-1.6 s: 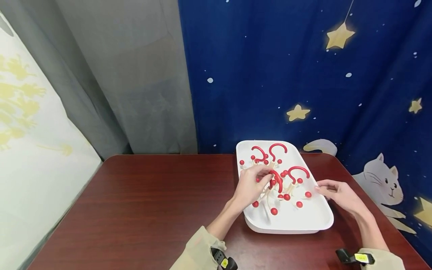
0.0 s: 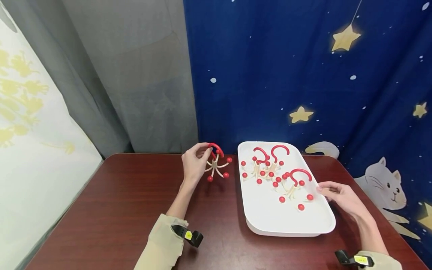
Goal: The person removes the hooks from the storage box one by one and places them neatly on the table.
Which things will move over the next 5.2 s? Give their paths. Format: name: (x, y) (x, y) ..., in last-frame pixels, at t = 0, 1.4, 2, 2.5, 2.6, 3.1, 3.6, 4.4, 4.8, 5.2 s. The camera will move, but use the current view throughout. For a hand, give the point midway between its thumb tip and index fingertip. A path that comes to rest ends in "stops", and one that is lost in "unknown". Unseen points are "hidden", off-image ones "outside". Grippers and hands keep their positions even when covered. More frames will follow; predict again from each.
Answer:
red and cream multi-prong hook: (215, 162) (203, 164) stops
left hand: (207, 147) (190, 146) (202, 143) (224, 150) (228, 151) (247, 156) (257, 158) stops

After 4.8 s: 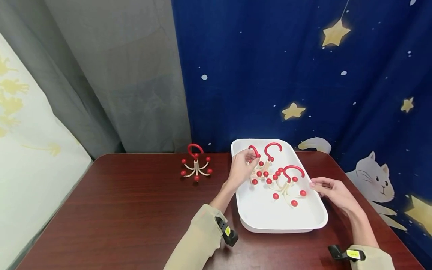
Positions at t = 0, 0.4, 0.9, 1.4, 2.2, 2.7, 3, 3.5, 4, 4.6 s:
left hand: (254, 158) (253, 157) (249, 160) (247, 163) (251, 166) (249, 159) (255, 157) (271, 148) (272, 150) (270, 147)

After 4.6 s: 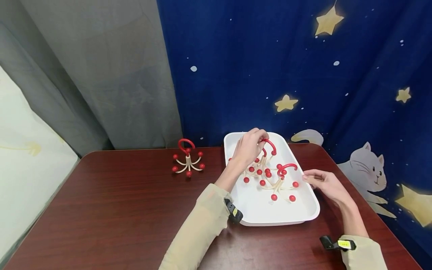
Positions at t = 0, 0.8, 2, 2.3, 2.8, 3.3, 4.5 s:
red and cream multi-prong hook: (264, 160) (266, 146) (212, 144) (193, 143) (162, 145) (146, 155) (146, 163)
left hand: (263, 141) (264, 122) (207, 114) (186, 113) (150, 118) (132, 134) (129, 146)

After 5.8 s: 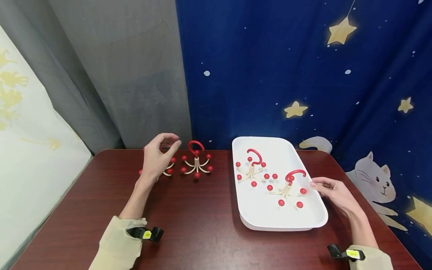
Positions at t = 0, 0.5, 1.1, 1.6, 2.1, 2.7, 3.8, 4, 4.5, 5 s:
red and cream multi-prong hook: (252, 169) (252, 169) (252, 169) (252, 169) (252, 168) (252, 168) (239, 157) (231, 158) (206, 165) (177, 174)
left hand: (175, 141) (205, 148) (232, 156) (242, 150) (247, 154) (250, 155) (234, 143) (225, 144) (198, 150) (163, 157)

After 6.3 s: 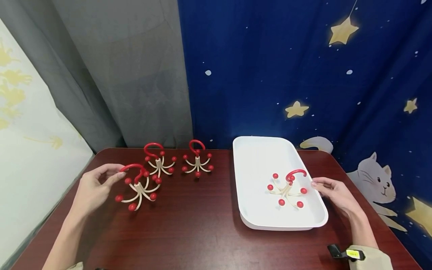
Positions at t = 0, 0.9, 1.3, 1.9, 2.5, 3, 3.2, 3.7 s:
left hand: (120, 173) (120, 181) (120, 172) (130, 161) (165, 159) (205, 164) (219, 165) (248, 169)

